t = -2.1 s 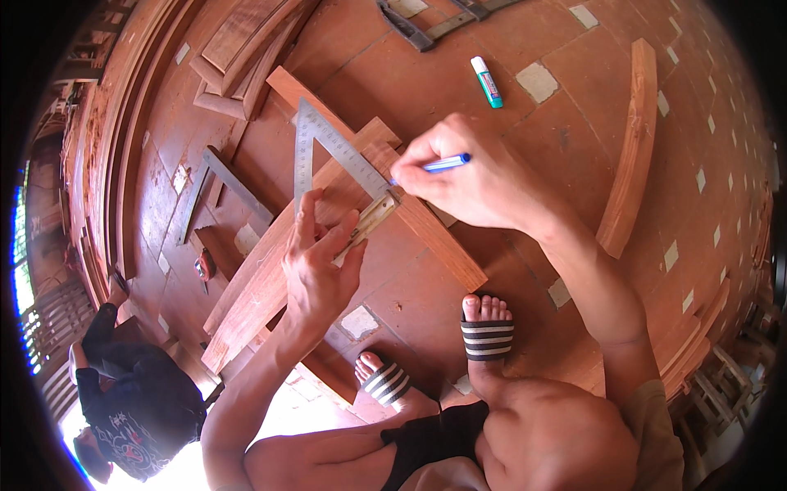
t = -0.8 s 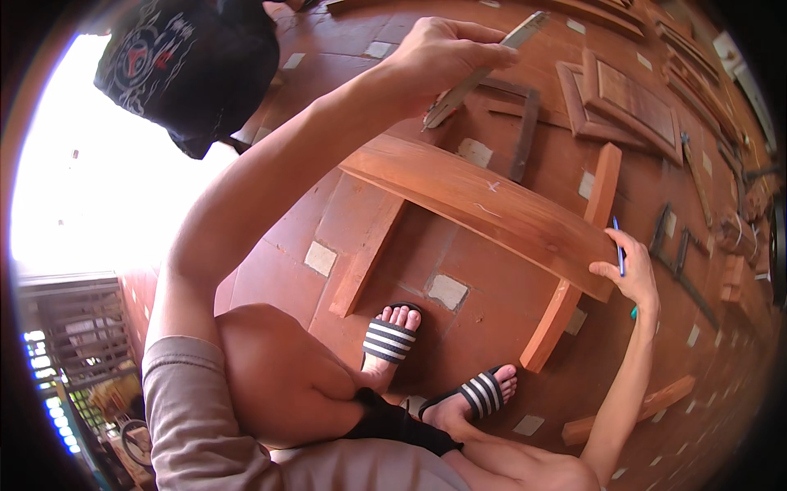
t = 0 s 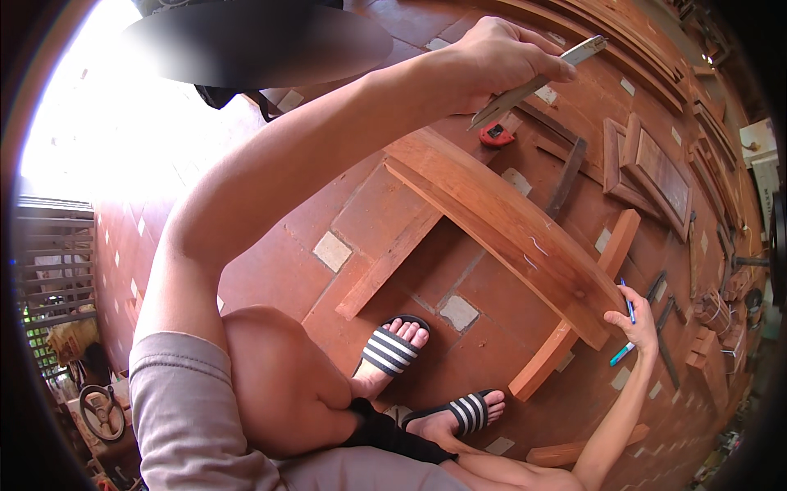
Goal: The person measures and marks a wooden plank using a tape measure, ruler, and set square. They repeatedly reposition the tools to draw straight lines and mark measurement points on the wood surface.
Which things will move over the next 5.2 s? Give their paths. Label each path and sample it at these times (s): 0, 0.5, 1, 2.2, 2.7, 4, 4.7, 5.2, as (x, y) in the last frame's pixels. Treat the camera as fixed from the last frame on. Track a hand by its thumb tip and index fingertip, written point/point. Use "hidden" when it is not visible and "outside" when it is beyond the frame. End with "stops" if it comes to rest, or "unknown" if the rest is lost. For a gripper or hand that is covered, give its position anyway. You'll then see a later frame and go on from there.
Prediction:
metal triangular set square: (535, 83) (533, 83) (533, 84) (531, 85) (567, 111) (590, 278) stops
blue ballpoint pen: (628, 303) (628, 304) (628, 305) (633, 294) (631, 295) (618, 343) (608, 374) (617, 374)
curved wooden plank with X mark: (513, 225) (514, 224) (519, 219) (518, 213) (551, 244) (588, 277) stops
left hand: (573, 80)/(564, 69) (570, 81)/(559, 69) (569, 82)/(557, 70) (566, 78)/(555, 67) (570, 108)/(567, 104) (548, 306)/(571, 300) stops
right hand: (604, 318)/(615, 292) (603, 319)/(616, 292) (609, 310)/(615, 294) (602, 298)/(625, 278) (594, 307)/(628, 271) (607, 335)/(624, 322) (603, 360)/(610, 356) (630, 358)/(619, 341)

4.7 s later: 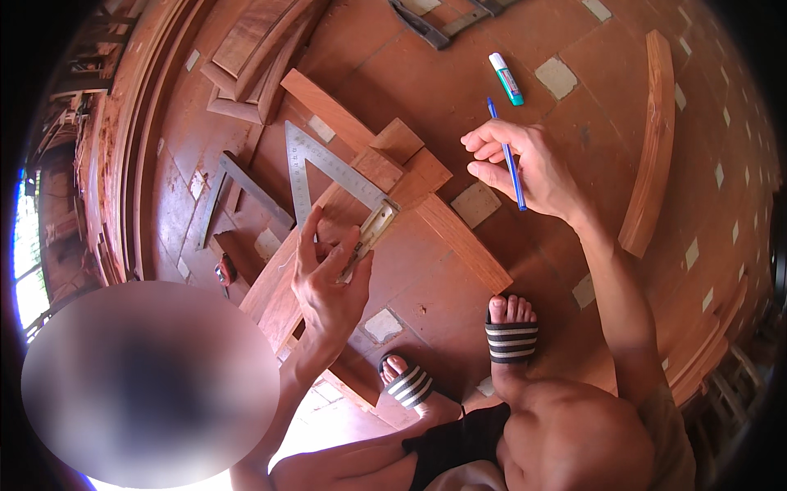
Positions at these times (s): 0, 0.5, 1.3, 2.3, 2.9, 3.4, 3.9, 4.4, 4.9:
metal triangular set square: (334, 190) (335, 189) (335, 190) (328, 193) (404, 202) (470, 143) (492, 134) (462, 162) (354, 239)
blue ballpoint pen: (507, 155) (499, 152) (401, 169) (478, 165) (536, 165) (609, 144) (615, 143) (575, 174) (422, 255)
curved wooden plank with X mark: (301, 252) (301, 252) (301, 252) (301, 252) (302, 264) (228, 295) (293, 239) (308, 268) (339, 243)
left hand: (361, 258)/(353, 230) (362, 256)/(355, 230) (363, 257)/(355, 230) (348, 263)/(336, 230) (306, 305)/(272, 279) (162, 281)/(185, 268) (233, 292)/(256, 286) (274, 297)/(298, 307) (326, 233)/(316, 202)
right hand: (472, 168)/(473, 146) (461, 136)/(445, 132) (368, 175)/(370, 169) (419, 173)/(421, 148) (444, 174)/(473, 163) (534, 114)/(556, 133) (551, 114)/(579, 145) (510, 155)/(529, 176) (396, 254)/(399, 246)

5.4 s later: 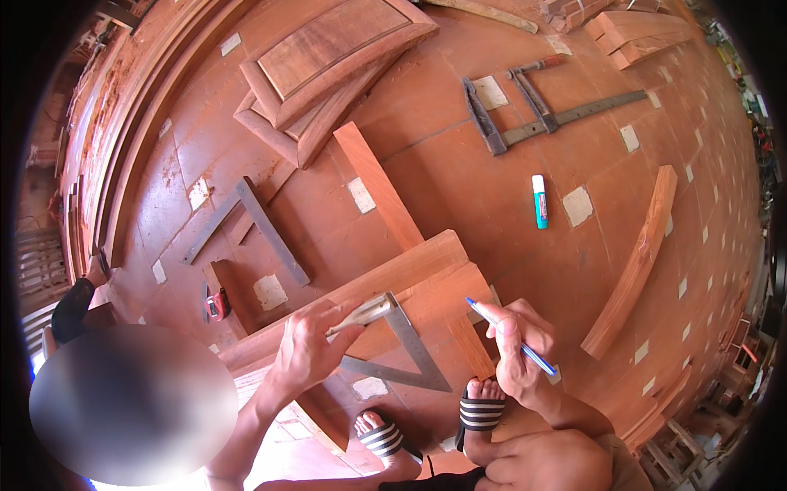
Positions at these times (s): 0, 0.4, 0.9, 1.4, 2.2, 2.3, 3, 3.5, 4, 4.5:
metal triangular set square: (393, 346) (397, 346) (400, 341) (399, 342) (399, 340) (399, 341) (400, 339) (397, 335) (394, 331) (371, 356)
blue ballpoint pen: (512, 338) (476, 341) (463, 337) (464, 339) (461, 337) (465, 337) (459, 334) (466, 314) (513, 320) (524, 301)
left hand: (357, 331)/(356, 300) (363, 334)/(364, 302) (370, 330)/(372, 297) (369, 333)/(370, 301) (370, 334)/(371, 301) (370, 333)/(372, 301) (366, 328)/(366, 295) (363, 311)/(357, 280) (360, 311)/(357, 277) (339, 328)/(343, 298)
right hand: (505, 318)/(485, 304) (448, 329)/(449, 318) (437, 327)/(439, 315) (438, 329)/(438, 316) (438, 329)/(436, 315) (439, 330)/(438, 316) (436, 323)/(433, 309) (437, 311)/(437, 300) (479, 318)/(474, 302) (474, 311)/(514, 297)

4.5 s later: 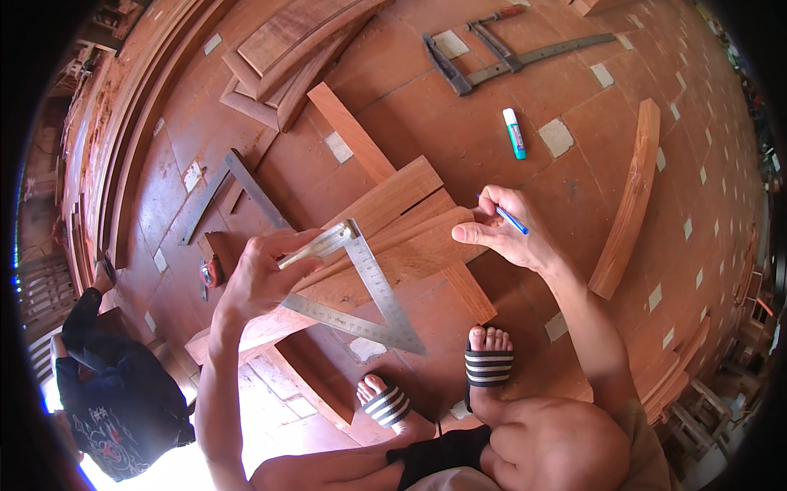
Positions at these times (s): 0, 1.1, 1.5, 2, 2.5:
metal triangular set square: (354, 292) (388, 288) stops
blue ballpoint pen: (507, 217) (456, 277) (453, 277) (451, 282) (441, 256)
curved wooden plank with X mark: (342, 285) (360, 278) stops
left hand: (319, 263)/(322, 234) (355, 280)/(357, 247) (356, 280)/(358, 246) (352, 274)/(357, 242) (356, 262)/(355, 234)
right hand: (454, 232)/(496, 217) (429, 269)/(431, 255) (426, 269)/(429, 254) (426, 272)/(427, 259) (418, 249)/(419, 245)

